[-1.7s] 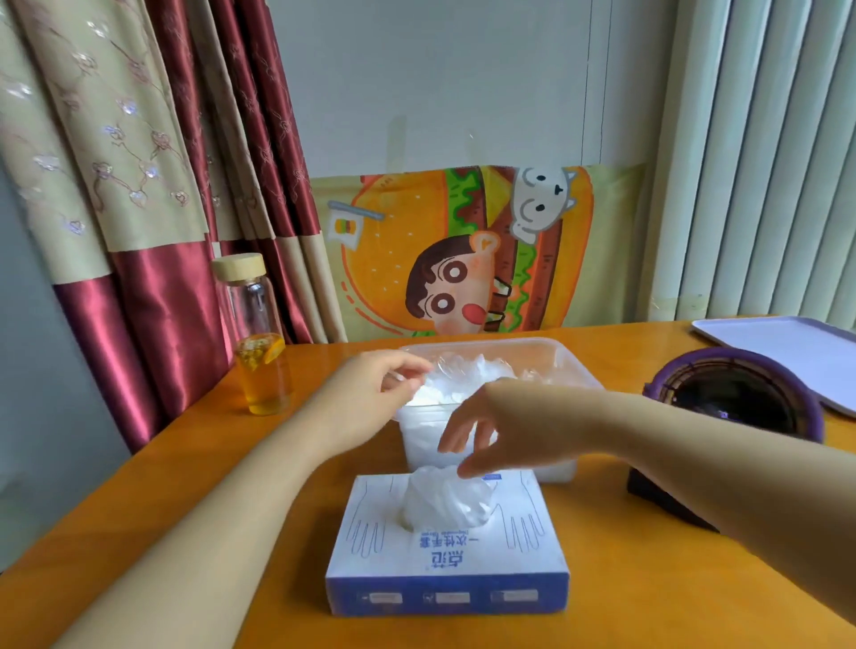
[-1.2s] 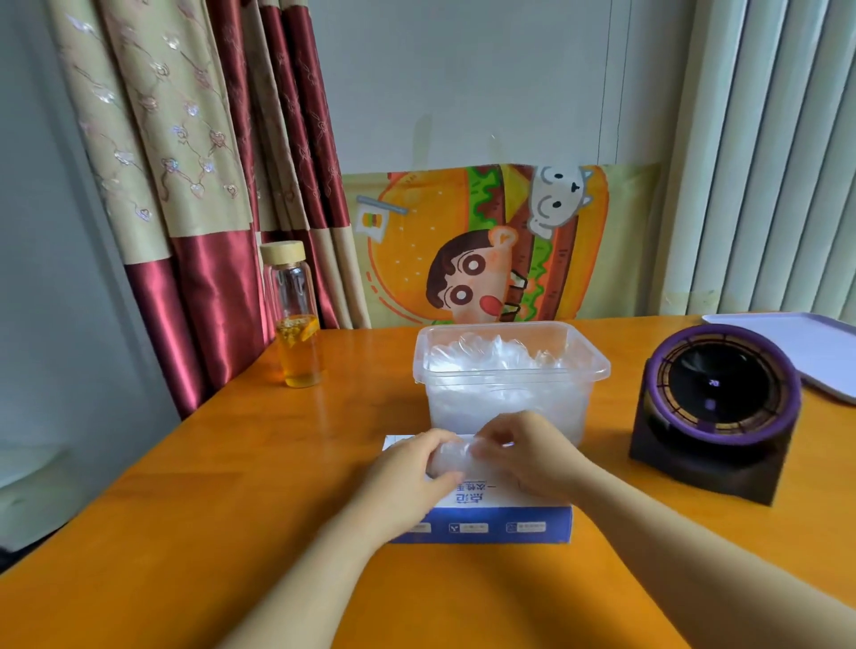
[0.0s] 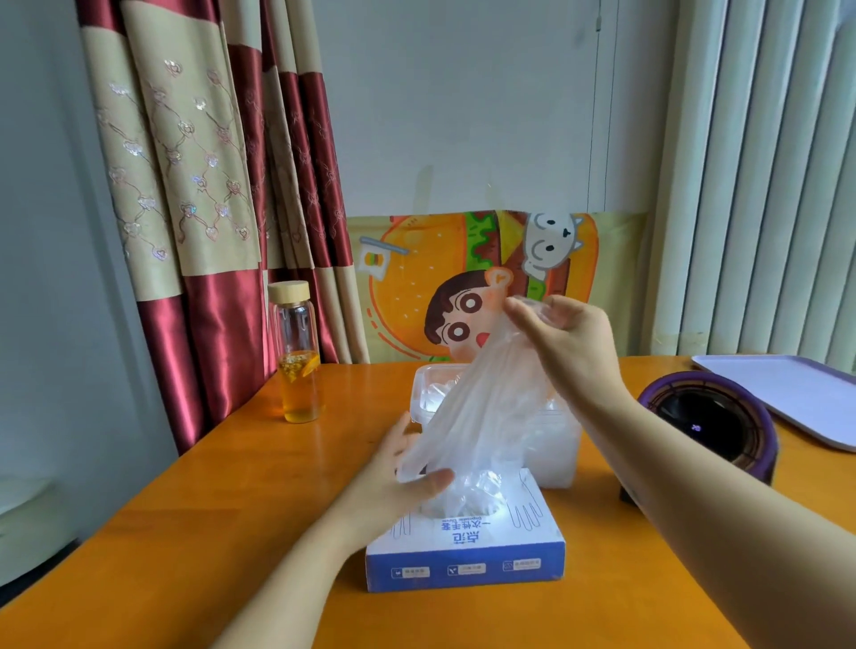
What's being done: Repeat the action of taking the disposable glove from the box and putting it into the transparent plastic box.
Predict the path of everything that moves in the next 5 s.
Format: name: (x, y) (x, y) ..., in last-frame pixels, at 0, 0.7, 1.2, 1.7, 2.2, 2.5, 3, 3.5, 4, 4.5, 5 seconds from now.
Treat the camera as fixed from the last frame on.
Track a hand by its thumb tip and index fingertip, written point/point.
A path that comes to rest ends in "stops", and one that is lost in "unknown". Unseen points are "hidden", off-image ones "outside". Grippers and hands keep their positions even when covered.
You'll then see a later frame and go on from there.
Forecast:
clear disposable glove: (484, 408) (485, 453) (495, 398) (510, 396) (496, 390) (473, 372) (445, 390) (471, 352) (503, 407) (498, 401) hidden
clear disposable glove: hidden hidden hidden hidden (478, 500) (478, 500) (478, 500) (478, 500) (478, 500) (478, 500) (476, 466)
left hand: (465, 466)/(426, 399) (510, 410)/(503, 373) (381, 380)/(411, 379) (472, 499)/(468, 503) (434, 379)/(434, 361) (459, 322)/(468, 324) (460, 308)/(462, 315) (458, 302)/(463, 294) (475, 429)/(473, 408) (480, 409)/(462, 412) (460, 412)/(468, 407)
right hand: (502, 296)/(508, 313) (498, 347)/(468, 380) (606, 343)/(594, 346) (560, 353)/(562, 357) (550, 328)/(535, 335) (511, 312)/(493, 329) (501, 344)/(517, 341) (525, 362)/(503, 334) (557, 420)/(541, 400) (541, 415)/(531, 384) (484, 472)/(495, 465)

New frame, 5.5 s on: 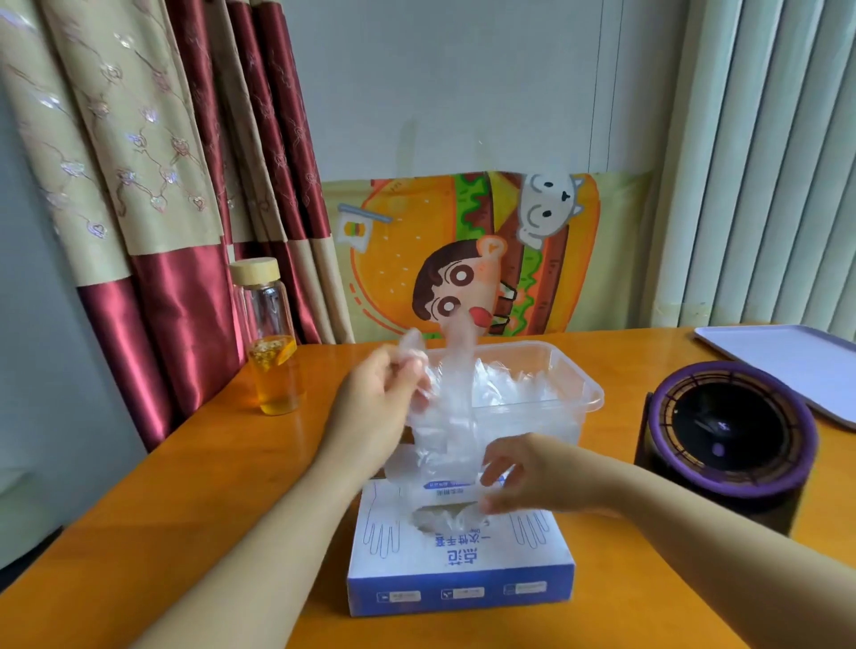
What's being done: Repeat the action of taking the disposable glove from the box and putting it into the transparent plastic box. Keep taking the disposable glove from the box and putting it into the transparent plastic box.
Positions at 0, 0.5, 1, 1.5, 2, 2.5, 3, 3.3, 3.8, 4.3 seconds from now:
clear disposable glove: (441, 415) (434, 397) (447, 350) (443, 313) (472, 364) (510, 335) (503, 386) (489, 392) (472, 394) hidden
left hand: (420, 355)/(433, 364) (397, 314)/(417, 320) (400, 316)/(406, 296) (372, 281)/(392, 271) (345, 243)/(350, 227) (491, 330)/(488, 320) (483, 413)/(488, 400) (464, 427)/(481, 420) (454, 401)/(461, 392) (444, 506)/(450, 476)
right hand: (469, 507)/(466, 466) (472, 373)/(458, 353) (490, 274)/(471, 291) (482, 317)/(470, 304) (524, 299)/(547, 292) (512, 280)/(494, 255) (533, 390)/(533, 360) (517, 424)/(498, 383) (488, 419)/(496, 400) (461, 508)/(451, 500)

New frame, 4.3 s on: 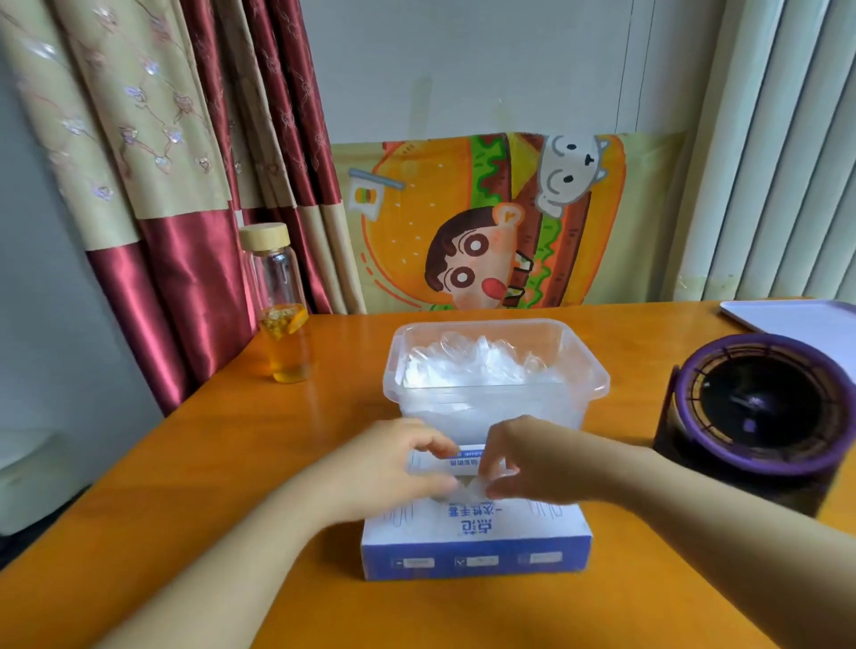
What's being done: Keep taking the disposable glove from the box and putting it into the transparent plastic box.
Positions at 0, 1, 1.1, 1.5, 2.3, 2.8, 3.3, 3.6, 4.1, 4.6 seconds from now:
clear disposable glove: (467, 490) (480, 424) (474, 427) (478, 425) (422, 372) (481, 263) (486, 268) (490, 276) (484, 355) (487, 381)
left hand: (459, 478)/(465, 449) (439, 420)/(453, 425) (431, 419)/(451, 421) (412, 415)/(429, 411) (373, 316)/(393, 311) (412, 222)/(417, 222) (388, 193)/(393, 204) (438, 228)/(485, 256) (420, 259)/(423, 244) (468, 405)/(483, 376)
right hand: (476, 481)/(465, 472) (518, 364)/(513, 354) (506, 395)/(510, 378) (502, 415)/(525, 428) (473, 498)/(513, 519) (508, 256)/(521, 228) (507, 234)/(519, 202) (487, 224)/(452, 192) (542, 325)/(526, 277) (509, 385)/(487, 356)

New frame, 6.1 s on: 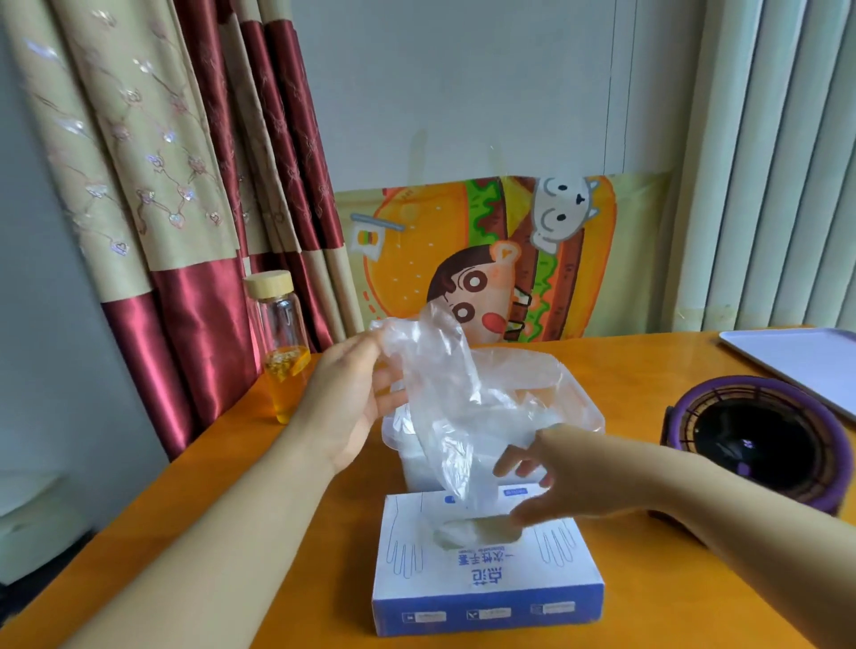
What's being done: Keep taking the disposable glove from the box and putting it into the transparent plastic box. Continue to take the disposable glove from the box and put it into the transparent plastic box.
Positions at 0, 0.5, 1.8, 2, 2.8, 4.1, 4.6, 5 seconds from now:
clear disposable glove: (444, 401) (464, 419) (440, 465) (437, 464) (493, 401) hidden hidden hidden
clear disposable glove: hidden (459, 531) (459, 531) (459, 531) (459, 531) (459, 531) (456, 535) (469, 499)
left hand: (395, 330)/(420, 334) (417, 341)/(440, 354) (434, 338)/(442, 320) (469, 349)/(477, 333) (472, 424)/(482, 414) (448, 456)/(461, 449) (441, 569)/(458, 530) (447, 575)/(458, 497)
right hand: (498, 512)/(480, 461) (499, 285)/(473, 314) (441, 360)/(451, 268) (439, 350)/(444, 284) (545, 368)/(535, 359) (480, 498)/(468, 513) (467, 532)/(467, 541) (451, 432)/(449, 435)

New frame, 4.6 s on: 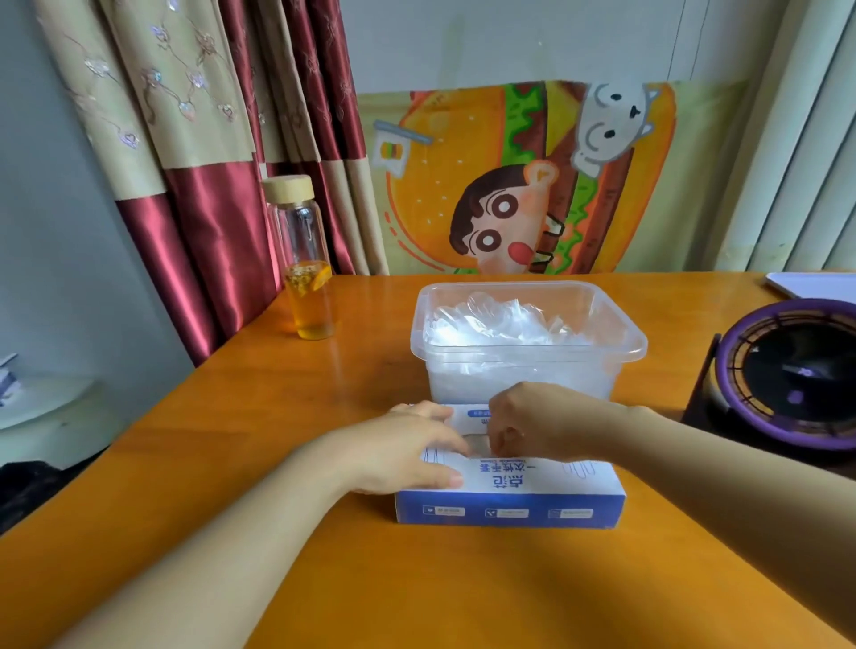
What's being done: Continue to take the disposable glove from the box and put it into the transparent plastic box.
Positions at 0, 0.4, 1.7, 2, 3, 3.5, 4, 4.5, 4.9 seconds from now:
clear disposable glove: (479, 446) (501, 407) (504, 304) (499, 287) (512, 344) (516, 326) hidden hidden hidden
clear disposable glove: hidden hidden (488, 444) (488, 444) (488, 444) (488, 444) (488, 444) (493, 438) (497, 422)
left hand: (465, 473)/(481, 441) (471, 478)/(483, 410) (472, 248)/(457, 202) (473, 245)/(461, 214) (470, 356)/(503, 344) (502, 324)/(502, 300) (483, 445)/(489, 436) (485, 448)/(488, 405) (492, 448)/(488, 389)
right hand: (490, 443)/(488, 452) (486, 340)/(483, 344) (607, 254)/(584, 269) (532, 291)/(541, 265) (547, 362)/(534, 342) (543, 334)/(535, 295) (498, 443)/(505, 443) (485, 407)/(482, 418) (485, 386)/(486, 378)

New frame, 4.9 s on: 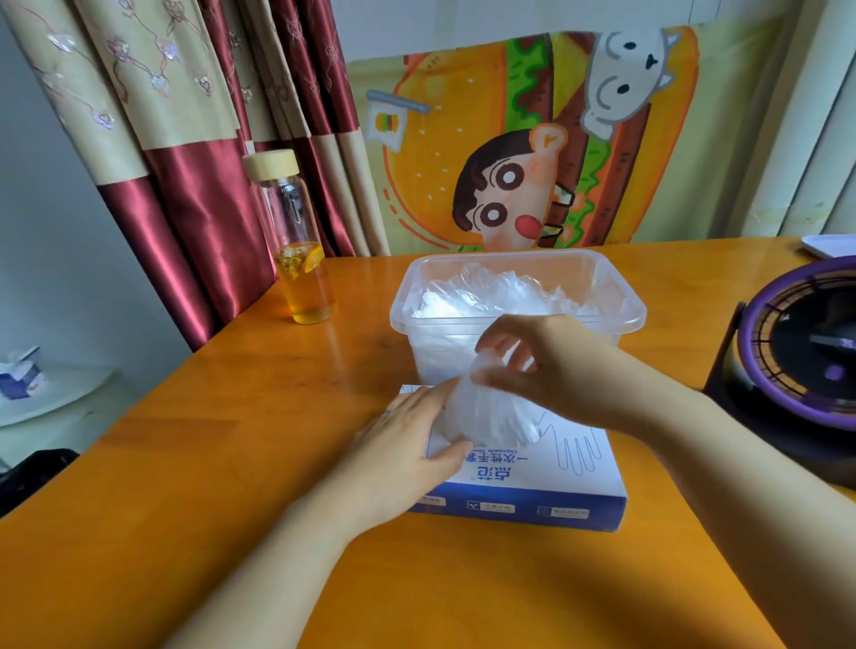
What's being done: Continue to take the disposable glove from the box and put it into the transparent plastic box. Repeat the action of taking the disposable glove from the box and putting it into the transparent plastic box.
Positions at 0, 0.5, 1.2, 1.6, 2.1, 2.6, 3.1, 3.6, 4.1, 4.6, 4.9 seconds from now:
clear disposable glove: (486, 408) (478, 336) (447, 282) (439, 261) (451, 272) (505, 251) (488, 298) (512, 317) (509, 303) hidden hidden
clear disposable glove: hidden (488, 431) (488, 431) (488, 431) (488, 431) (488, 431) (488, 431) (488, 431) (488, 431) (463, 421) (472, 424)
left hand: (482, 436)/(479, 371) (470, 387)/(450, 320) (427, 251)/(423, 252) (448, 246)/(447, 245) (465, 260)/(458, 263) (471, 261)/(464, 271) (481, 207)/(501, 193) (470, 335)/(496, 324) (498, 274)/(502, 273) (470, 425)/(483, 402) (475, 433)/(485, 399)
right hand: (471, 368)/(473, 360) (508, 286)/(499, 298) (518, 229)/(526, 248) (464, 350)/(446, 326) (471, 307)/(473, 254) (564, 202)/(546, 211) (572, 279)/(529, 280) (547, 323)/(544, 320) (529, 289)/(509, 260) (480, 429)/(496, 453) (474, 415)/(471, 421)

